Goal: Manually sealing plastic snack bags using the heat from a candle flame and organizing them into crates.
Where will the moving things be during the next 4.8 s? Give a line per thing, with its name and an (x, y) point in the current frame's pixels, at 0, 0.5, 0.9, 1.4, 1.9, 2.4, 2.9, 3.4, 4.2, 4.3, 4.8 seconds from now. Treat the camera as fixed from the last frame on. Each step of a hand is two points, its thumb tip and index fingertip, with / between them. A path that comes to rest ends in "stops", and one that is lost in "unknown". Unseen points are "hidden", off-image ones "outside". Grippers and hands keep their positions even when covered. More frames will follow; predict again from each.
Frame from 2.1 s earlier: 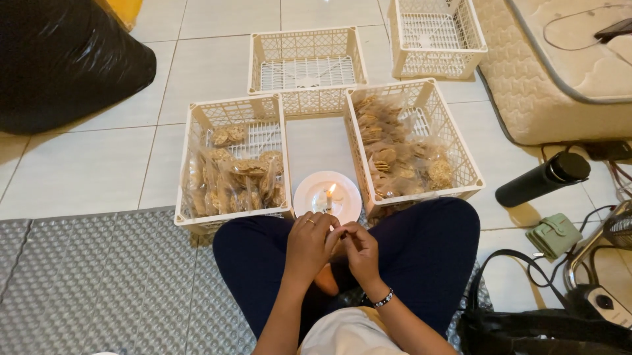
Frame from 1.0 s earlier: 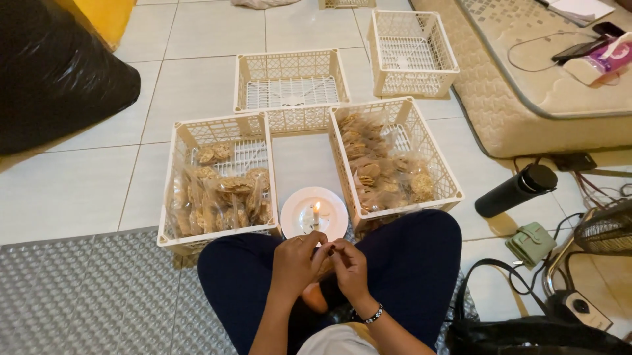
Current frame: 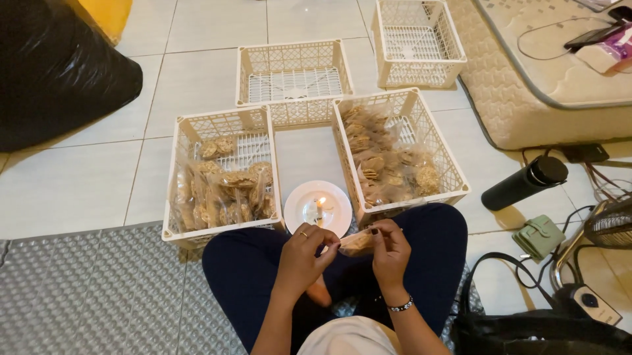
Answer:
clear plastic bag of round crackers: (357, 243) (361, 244) (363, 246) (350, 246) (345, 238) (342, 238) (337, 243) (337, 232) stops
left hand: (334, 246)/(334, 243) (334, 244)/(332, 244) (315, 239)/(312, 240) (322, 235)/(323, 236) (319, 236)/(318, 234) (317, 236)/(317, 234) (314, 229)/(314, 230) (310, 220)/(304, 218) (315, 229)/(314, 223) (315, 227)/(312, 223) (314, 229)/(316, 231)
right hand: (373, 233)/(372, 229) (385, 227)/(381, 232) (394, 226)/(390, 228) (379, 228)/(377, 230) (373, 224)/(371, 226) (371, 225)/(367, 226) (367, 225)/(365, 225) (364, 219)/(367, 222) (356, 227)/(358, 218) (357, 226)/(358, 220) (362, 227)/(360, 227)

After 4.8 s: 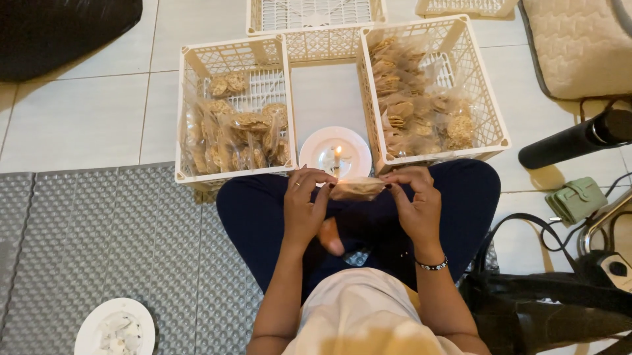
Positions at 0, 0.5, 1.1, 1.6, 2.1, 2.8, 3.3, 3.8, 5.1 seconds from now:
clear plastic bag of round crackers: (357, 188) (358, 190) (356, 193) (356, 208) (362, 203) (360, 210) (360, 220) (360, 217) (399, 217)
left hand: (334, 181)/(336, 183) (332, 181)/(333, 183) (327, 182)/(330, 186) (325, 193)/(328, 199) (333, 182)/(327, 176) (358, 204)/(358, 203) (345, 215)/(343, 214) (333, 217)/(330, 217) (385, 205)/(389, 197)
right hand: (387, 181)/(385, 181) (388, 180)/(386, 177) (387, 180)/(381, 185) (389, 187)/(382, 192) (381, 189)/(379, 195) (369, 195)/(367, 202) (374, 207)/(369, 215) (382, 206)/(374, 212) (423, 200)/(416, 204)

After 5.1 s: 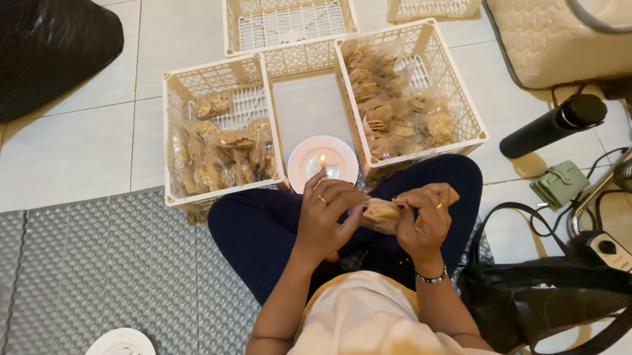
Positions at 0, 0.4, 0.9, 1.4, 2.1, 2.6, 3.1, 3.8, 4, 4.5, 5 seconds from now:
clear plastic bag of round crackers: (379, 214) (363, 198) (352, 218) (349, 241) (333, 235) (336, 240) (340, 235) (342, 230) (343, 227) (346, 208) (338, 210)
left hand: (365, 204)/(368, 196) (359, 206)/(357, 208) (349, 211)/(347, 213) (351, 231)/(347, 230) (328, 234)/(328, 232) (333, 234)/(332, 232) (336, 236)/(334, 234) (335, 238)/(334, 233) (336, 236)/(334, 233) (332, 212)/(331, 208) (322, 205)/(319, 200)
right hand: (399, 195)/(394, 200) (385, 197)/(372, 194) (358, 209)/(358, 202) (361, 222)/(360, 215) (413, 199)/(412, 202) (348, 224)/(345, 220) (345, 226)/(343, 222) (360, 210)/(358, 208) (364, 205)/(361, 204) (368, 190)/(367, 185) (356, 197)/(355, 186)

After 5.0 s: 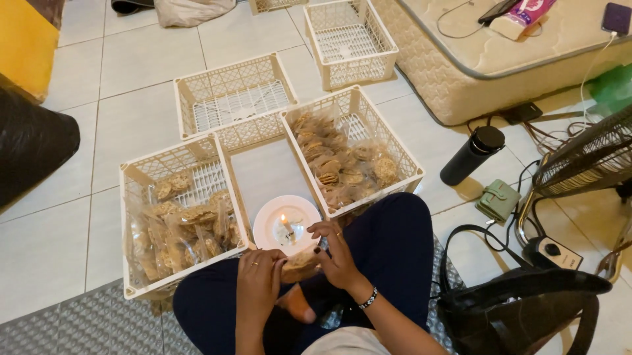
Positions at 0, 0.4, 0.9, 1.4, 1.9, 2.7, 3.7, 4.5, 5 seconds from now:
clear plastic bag of round crackers: (300, 265) (293, 261) (305, 265) (290, 252) (291, 226) (286, 238) (293, 268) stops
left hand: (284, 263)/(281, 258) (280, 263)/(277, 258) (269, 264)/(269, 257) (259, 244)/(264, 243) (247, 215)/(256, 216) (248, 234)/(254, 234) (271, 282)/(279, 277) (276, 276)/(275, 270) (273, 282)/(273, 280)
right hand: (315, 248)/(313, 238) (306, 254)/(302, 247) (316, 251)/(309, 242) (315, 231)/(308, 231) (320, 198)/(319, 198) (312, 213)/(313, 218) (315, 260)/(305, 256) (310, 258)/(311, 258) (308, 257)/(308, 260)

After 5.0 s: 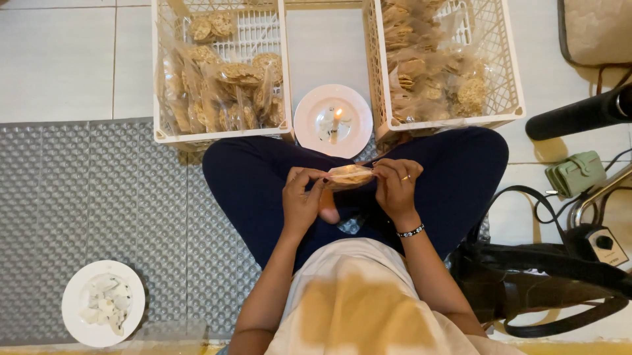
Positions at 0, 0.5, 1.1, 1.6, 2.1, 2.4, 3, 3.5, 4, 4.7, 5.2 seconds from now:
clear plastic bag of round crackers: (350, 177) (343, 177) (341, 177) (343, 185) (339, 188) (340, 188) (346, 179) (352, 173) (363, 184) (358, 191) (361, 194)
left hand: (326, 180)/(328, 178) (322, 179)/(327, 180) (340, 185)/(340, 180) (333, 183)/(331, 184) (324, 182)/(324, 182) (327, 187)/(327, 187) (337, 192)/(334, 197) (345, 190)/(342, 194) (355, 192)/(361, 191) (352, 186)/(352, 178) (352, 195)/(352, 190)
right hand: (374, 169)/(372, 171) (356, 179)/(360, 162) (343, 180)/(340, 179) (346, 180)/(344, 180) (347, 183)/(344, 182) (346, 185)/(343, 184) (349, 185)/(345, 180) (355, 176)/(357, 171) (370, 181)/(370, 176) (364, 181)/(364, 174) (368, 183)/(370, 180)

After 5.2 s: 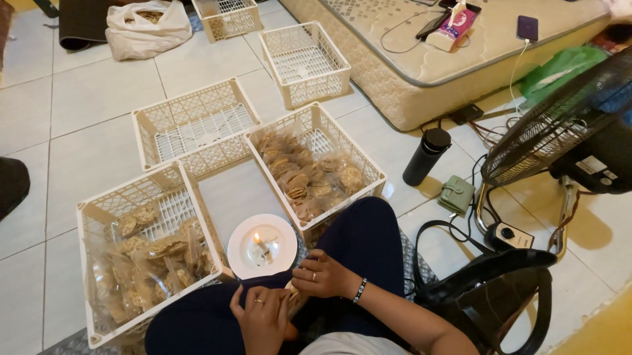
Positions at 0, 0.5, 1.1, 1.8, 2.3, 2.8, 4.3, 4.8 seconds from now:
clear plastic bag of round crackers: (293, 294) (292, 290) (294, 291) (280, 277) (284, 274) (286, 276) (298, 281) (297, 283)
left hand: (289, 299)/(286, 295) (290, 299)/(289, 295) (288, 301)/(287, 297) (270, 286)/(270, 277) (283, 282)/(279, 272) (277, 281)/(275, 279) (292, 285)/(291, 279) (292, 285)/(290, 279)
right hand: (294, 281)/(294, 278) (297, 273)/(297, 271) (301, 269)/(301, 264) (289, 267)/(282, 259) (288, 271)/(289, 265) (291, 266)/(292, 262) (305, 276)/(300, 277) (301, 277)/(298, 277)

